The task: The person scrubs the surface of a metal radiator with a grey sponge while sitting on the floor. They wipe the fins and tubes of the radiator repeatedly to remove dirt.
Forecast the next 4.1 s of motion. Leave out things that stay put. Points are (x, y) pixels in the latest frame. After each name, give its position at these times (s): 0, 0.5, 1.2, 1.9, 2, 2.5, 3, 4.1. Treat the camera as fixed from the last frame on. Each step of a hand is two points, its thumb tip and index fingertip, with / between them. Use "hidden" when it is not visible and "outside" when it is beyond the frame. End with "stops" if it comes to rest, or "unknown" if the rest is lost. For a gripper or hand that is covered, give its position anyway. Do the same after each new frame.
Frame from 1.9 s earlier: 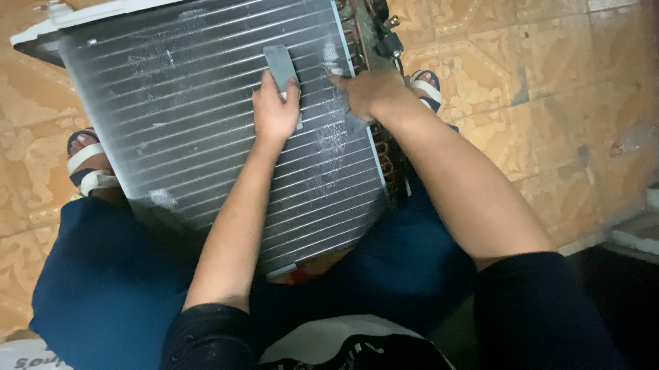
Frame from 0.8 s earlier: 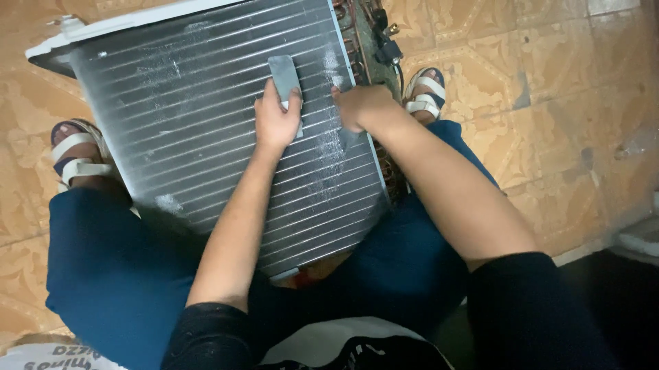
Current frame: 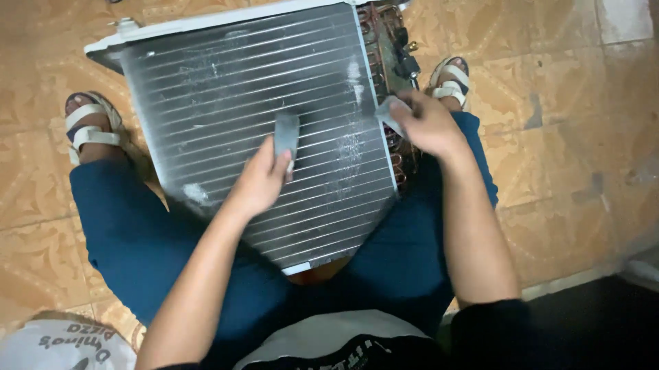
long grey metal scraper plate: (286, 139) (315, 202) (317, 200) hidden hidden hidden hidden (328, 223)
grey metal scraper blade: (390, 113) (334, 175) (335, 179) (318, 211) (317, 211) (312, 209) (309, 209) (334, 188)
left hand: (288, 151)/(293, 153) (290, 222)/(300, 213) (292, 219)/(303, 206) (310, 246)/(316, 245) (310, 246)/(319, 243) (309, 248)/(314, 245) (307, 247)/(309, 246) (310, 242)/(319, 228)
right hand: (390, 105)/(397, 102) (331, 155)/(329, 148) (332, 165)/(331, 152) (314, 205)/(313, 187) (314, 204)/(313, 187) (312, 204)/(310, 186) (309, 206)/(311, 193) (347, 192)/(333, 181)

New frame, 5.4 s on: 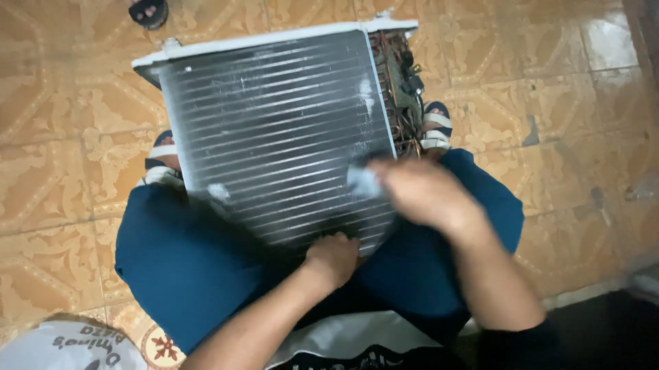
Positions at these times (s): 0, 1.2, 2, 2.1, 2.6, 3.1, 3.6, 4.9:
grey metal scraper blade: (364, 181) (379, 152) (373, 134) (373, 131) (402, 102) (382, 112) (382, 114) (374, 117)
left hand: (346, 256)/(346, 247) (343, 262)/(343, 259) (353, 260)/(341, 261) (346, 258)/(339, 256) (348, 255)/(343, 256) (341, 253)/(341, 252) (408, 316)/(457, 319) outside
right hand: (385, 179)/(376, 175) (379, 128)/(378, 134) (372, 132)/(375, 126) (380, 136)/(377, 122) (419, 115)/(419, 114) (397, 125)/(386, 107) (375, 114)/(390, 121) (388, 129)/(379, 114)

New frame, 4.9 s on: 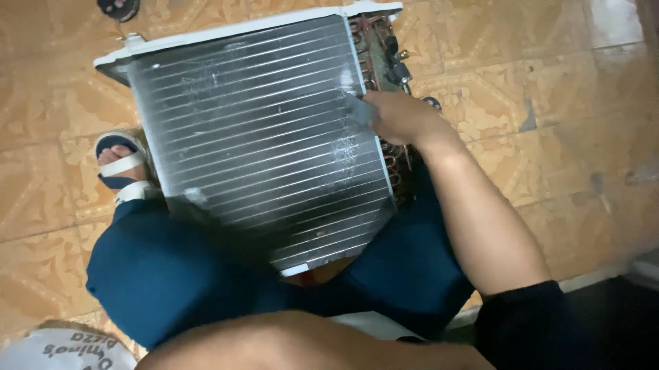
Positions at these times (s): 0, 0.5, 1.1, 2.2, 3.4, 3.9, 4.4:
long grey metal scraper plate: hidden (316, 103) (339, 110) stops
grey metal scraper blade: (359, 110) (387, 92) (357, 95) stops
left hand: outside (315, 110)/(312, 95) (336, 118)/(335, 108) (338, 120)/(337, 105) stops
right hand: (375, 123)/(366, 106) (389, 93)/(395, 91) (362, 103)/(369, 103) stops

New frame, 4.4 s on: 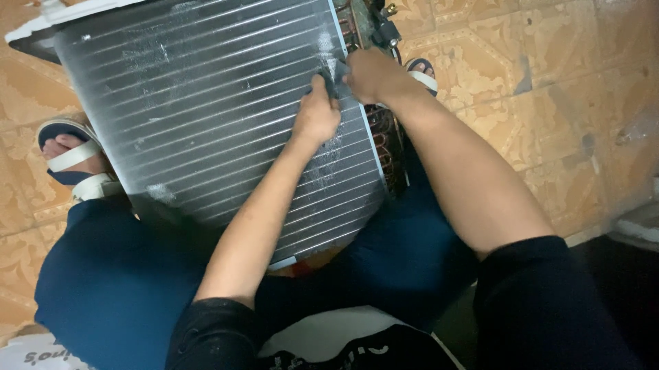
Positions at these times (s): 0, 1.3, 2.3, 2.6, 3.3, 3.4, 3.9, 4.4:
right hand: (351, 79)/(358, 79) (351, 75)/(355, 72) (354, 74)/(356, 73) (349, 76)/(354, 75) (351, 72)/(355, 72) (349, 73)/(355, 74) (347, 71)/(347, 68) (349, 71)/(349, 68)

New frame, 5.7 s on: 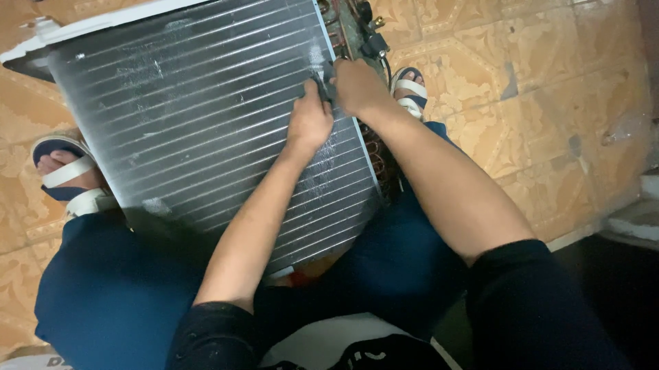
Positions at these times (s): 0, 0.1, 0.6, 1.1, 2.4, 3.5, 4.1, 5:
right hand: (339, 87)/(342, 82) (337, 83)/(339, 76) (338, 84)/(338, 81) (337, 77)/(336, 63) (332, 81)/(334, 80) (332, 81)/(334, 82) (336, 77)/(338, 76) (334, 79)/(335, 75)

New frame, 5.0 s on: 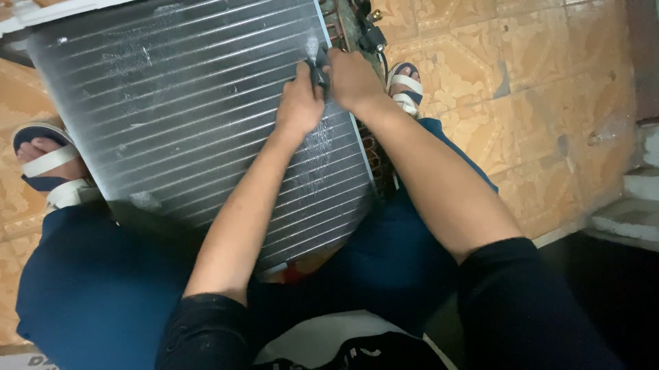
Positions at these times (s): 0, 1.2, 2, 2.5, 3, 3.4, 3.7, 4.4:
long grey metal scraper plate: (315, 76) (314, 74) (312, 74) (313, 74) (294, 80) (230, 71) stops
grey metal scraper blade: (323, 62) (320, 63) (321, 63) (318, 64) (361, 23) (338, 69) (336, 119) (340, 145)
left hand: (314, 92)/(306, 70) (313, 90)/(308, 72) (311, 91)/(306, 68) (313, 92)/(305, 66) (294, 82)/(294, 63) (233, 72)/(225, 74) stops
right hand: (331, 70)/(333, 67) (328, 76)/(326, 69) (330, 71)/(332, 66) (326, 74)/(328, 75) (372, 30)/(371, 27) (342, 41)/(344, 44) (348, 92)/(309, 70) (356, 120)/(314, 93)

